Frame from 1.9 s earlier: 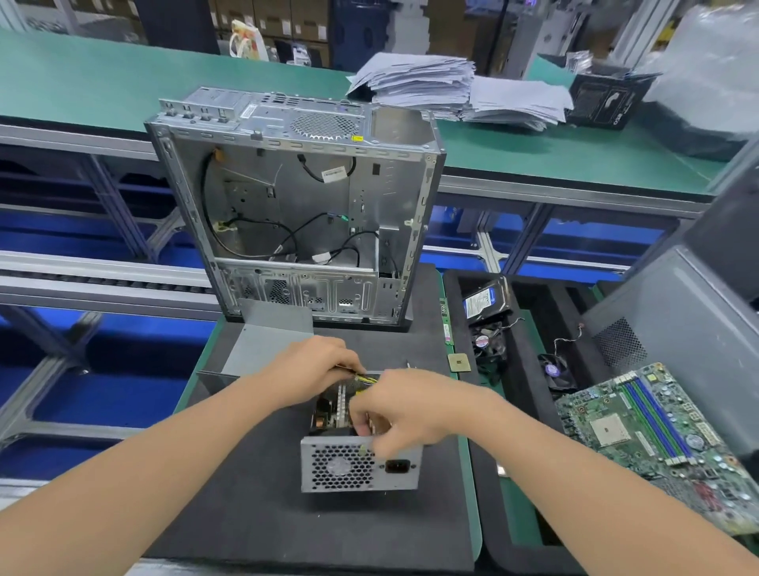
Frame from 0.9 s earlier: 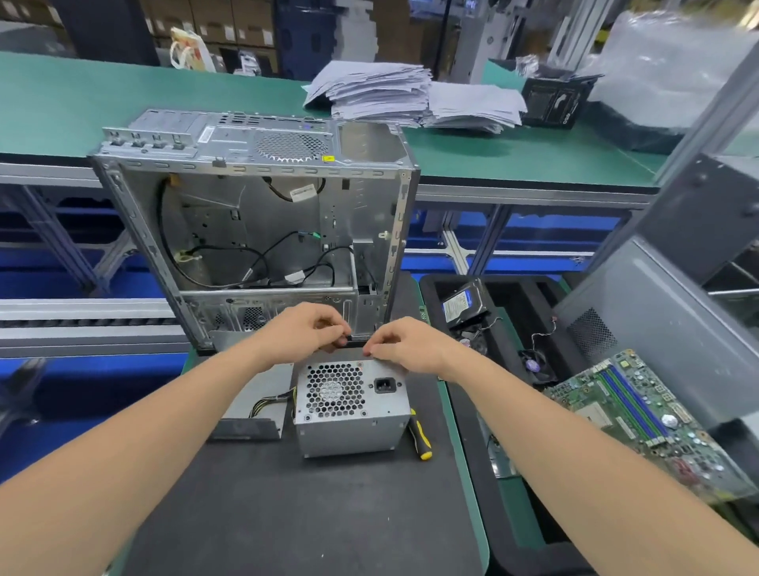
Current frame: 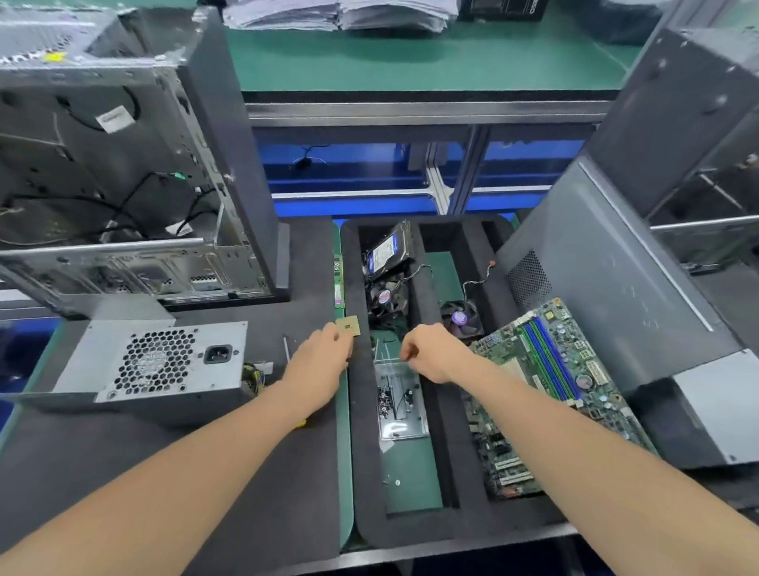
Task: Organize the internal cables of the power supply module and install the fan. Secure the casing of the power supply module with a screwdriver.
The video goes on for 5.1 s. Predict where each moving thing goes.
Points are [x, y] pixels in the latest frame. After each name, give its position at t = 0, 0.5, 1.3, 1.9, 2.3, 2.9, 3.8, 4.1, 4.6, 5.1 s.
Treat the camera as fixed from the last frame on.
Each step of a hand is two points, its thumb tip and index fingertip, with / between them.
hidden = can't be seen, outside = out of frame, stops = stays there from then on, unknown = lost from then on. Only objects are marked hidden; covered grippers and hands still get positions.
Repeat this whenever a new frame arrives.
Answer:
left hand: [339, 359]/[343, 352] [339, 362]/[345, 352] [339, 363]/[347, 355] [339, 362]/[347, 356] [340, 363]/[348, 355] [343, 340]/[347, 331] [172, 320]/[182, 332] [168, 339]/[185, 342] [165, 341]/[189, 349] [158, 341]/[179, 352]
right hand: [418, 357]/[404, 361] [410, 373]/[405, 376] [409, 391]/[401, 385] [397, 389]/[394, 381] [396, 387]/[394, 386] [366, 320]/[369, 327] [204, 313]/[201, 319] stops

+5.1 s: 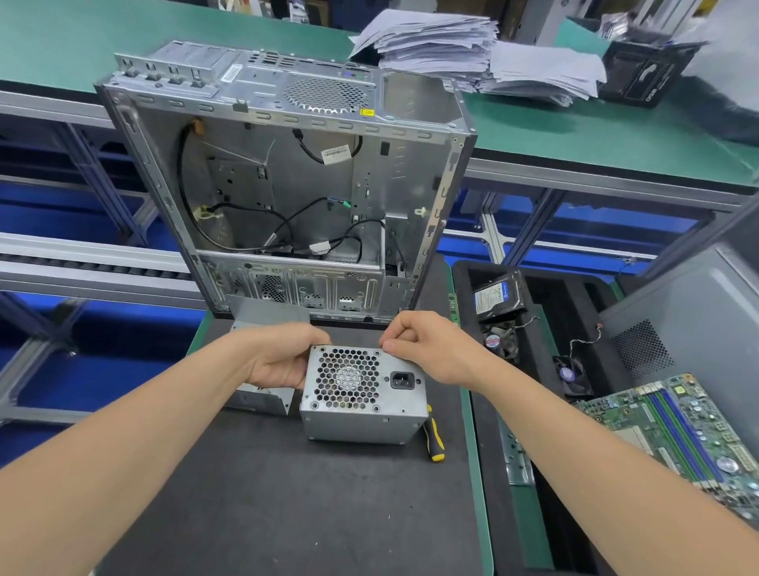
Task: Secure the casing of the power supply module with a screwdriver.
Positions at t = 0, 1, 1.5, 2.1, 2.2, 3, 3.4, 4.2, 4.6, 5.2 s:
left hand: [329, 356]/[345, 370] [324, 356]/[337, 363] [325, 355]/[340, 365] [325, 355]/[337, 360] [324, 355]/[336, 360] [325, 356]/[338, 361] [325, 355]/[337, 360] [359, 331]/[361, 362] [372, 349]/[370, 365] [384, 349]/[373, 359]
right hand: [384, 341]/[384, 345] [385, 347]/[382, 347] [371, 349]/[375, 350] [378, 351]/[376, 352] [377, 349]/[374, 353] [383, 346]/[379, 347] [372, 350]/[371, 352] [369, 355]/[372, 348] [373, 360]/[376, 352] [420, 424]/[442, 428]

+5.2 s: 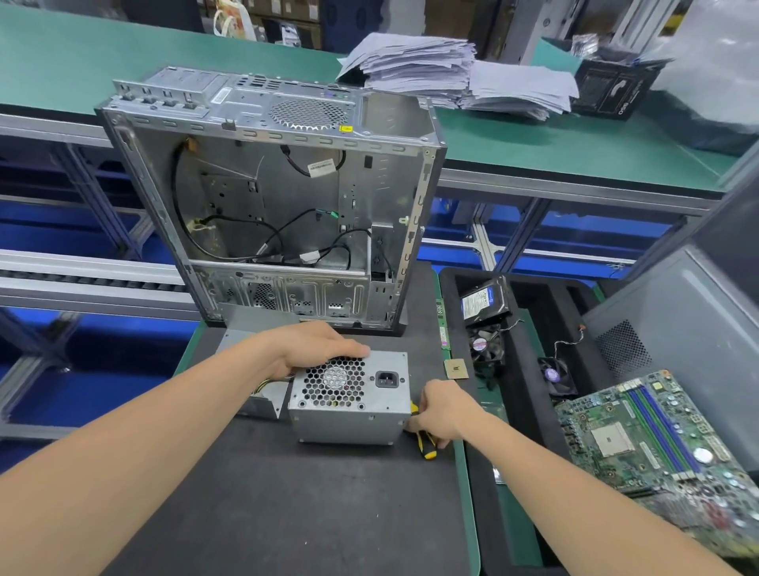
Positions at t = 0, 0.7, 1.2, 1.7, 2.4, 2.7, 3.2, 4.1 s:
yellow and black screwdriver: [423, 437] [406, 301] [384, 304] [379, 301] [369, 298] [371, 305] stops
right hand: [407, 425]/[428, 428] [398, 281]/[415, 306] [371, 292]/[389, 308] [363, 298]/[375, 304] [340, 317]/[354, 287] [359, 299]/[371, 293] [340, 306]/[368, 294] [350, 311]/[360, 304]

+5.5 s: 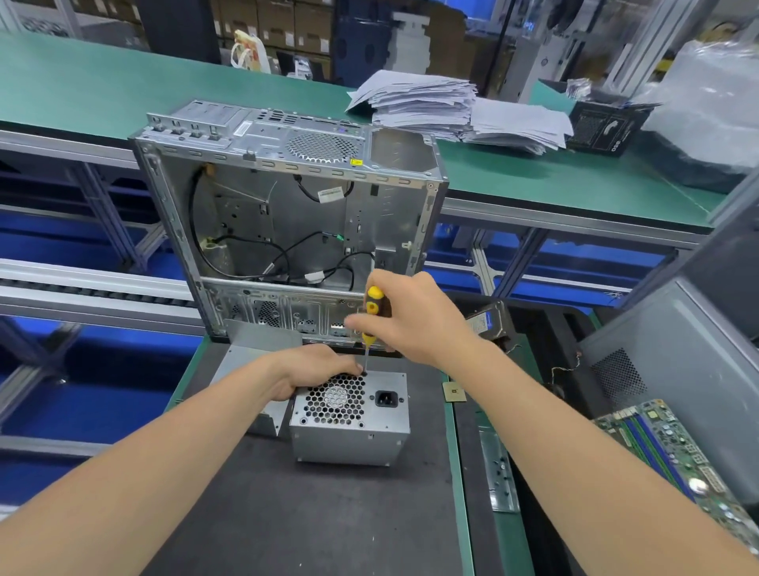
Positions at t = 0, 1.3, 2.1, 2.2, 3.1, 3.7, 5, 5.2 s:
yellow and black screwdriver: [372, 318] [372, 337] [368, 333] [368, 326] [380, 322] [379, 316] [380, 319] [365, 326]
left hand: [362, 368]/[351, 372] [364, 375]/[347, 384] [363, 381]/[353, 388] [364, 380]/[356, 387] [364, 380]/[351, 382] [363, 378]/[351, 375] [357, 379]/[364, 382] [359, 380]/[353, 389]
right hand: [350, 317]/[380, 314] [375, 338]/[360, 338] [364, 343]/[362, 337] [344, 333]/[365, 319] [345, 302]/[390, 312] [348, 304]/[391, 313] [344, 317]/[379, 311] [356, 336]/[355, 320]

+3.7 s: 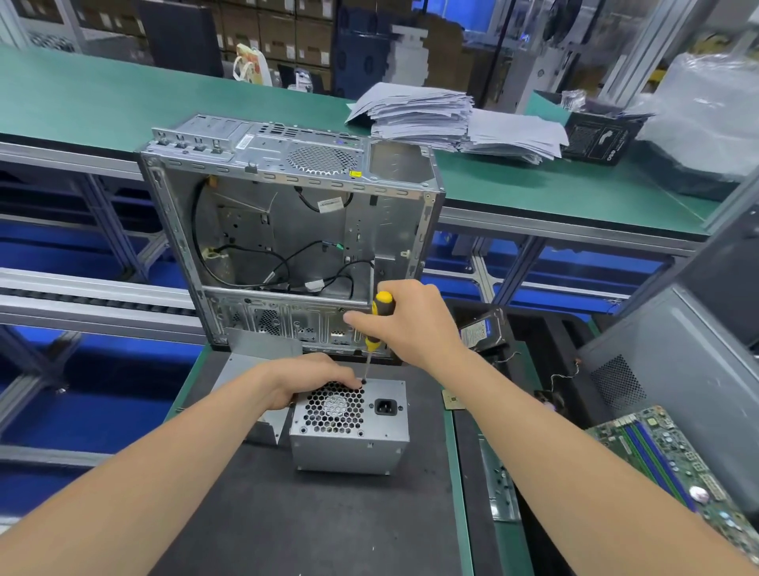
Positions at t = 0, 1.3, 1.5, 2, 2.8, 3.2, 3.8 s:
yellow and black screwdriver: [378, 324] [380, 327] [365, 335] [381, 326] [399, 319] [429, 327] [416, 434]
right hand: [348, 313]/[390, 321] [343, 325]/[378, 319] [355, 344]/[355, 328] [345, 314]/[384, 321] [368, 291]/[395, 316] [410, 297]/[427, 320] [405, 441]/[403, 434]

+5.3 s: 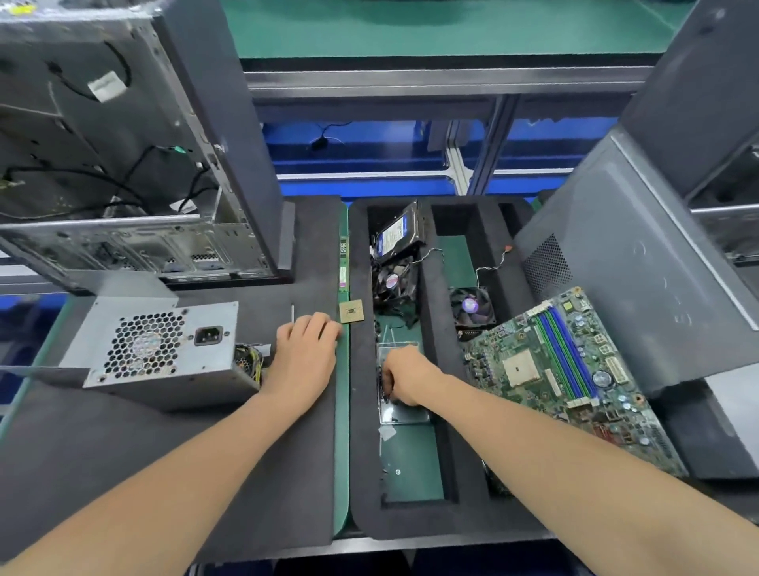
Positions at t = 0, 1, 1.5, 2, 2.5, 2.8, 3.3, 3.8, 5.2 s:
yellow and black screwdriver: [293, 314] [293, 314] [293, 314] [293, 314] [293, 314] [293, 314] [293, 314] [293, 314] [175, 257]
left hand: [326, 344]/[335, 334] [320, 349]/[334, 335] [330, 331]/[337, 321] [133, 250]/[159, 251] [107, 321]/[133, 318] [112, 326]/[122, 325] [115, 327]/[144, 333] [121, 320]/[145, 328] [121, 326]/[132, 326]
right hand: [395, 386]/[394, 389] [396, 405]/[400, 393] [391, 323]/[389, 326] [223, 266]/[225, 269] [114, 296]/[116, 298] [119, 306]/[114, 308] [118, 310]/[113, 312] [114, 319]/[109, 313] [137, 262]/[159, 252]

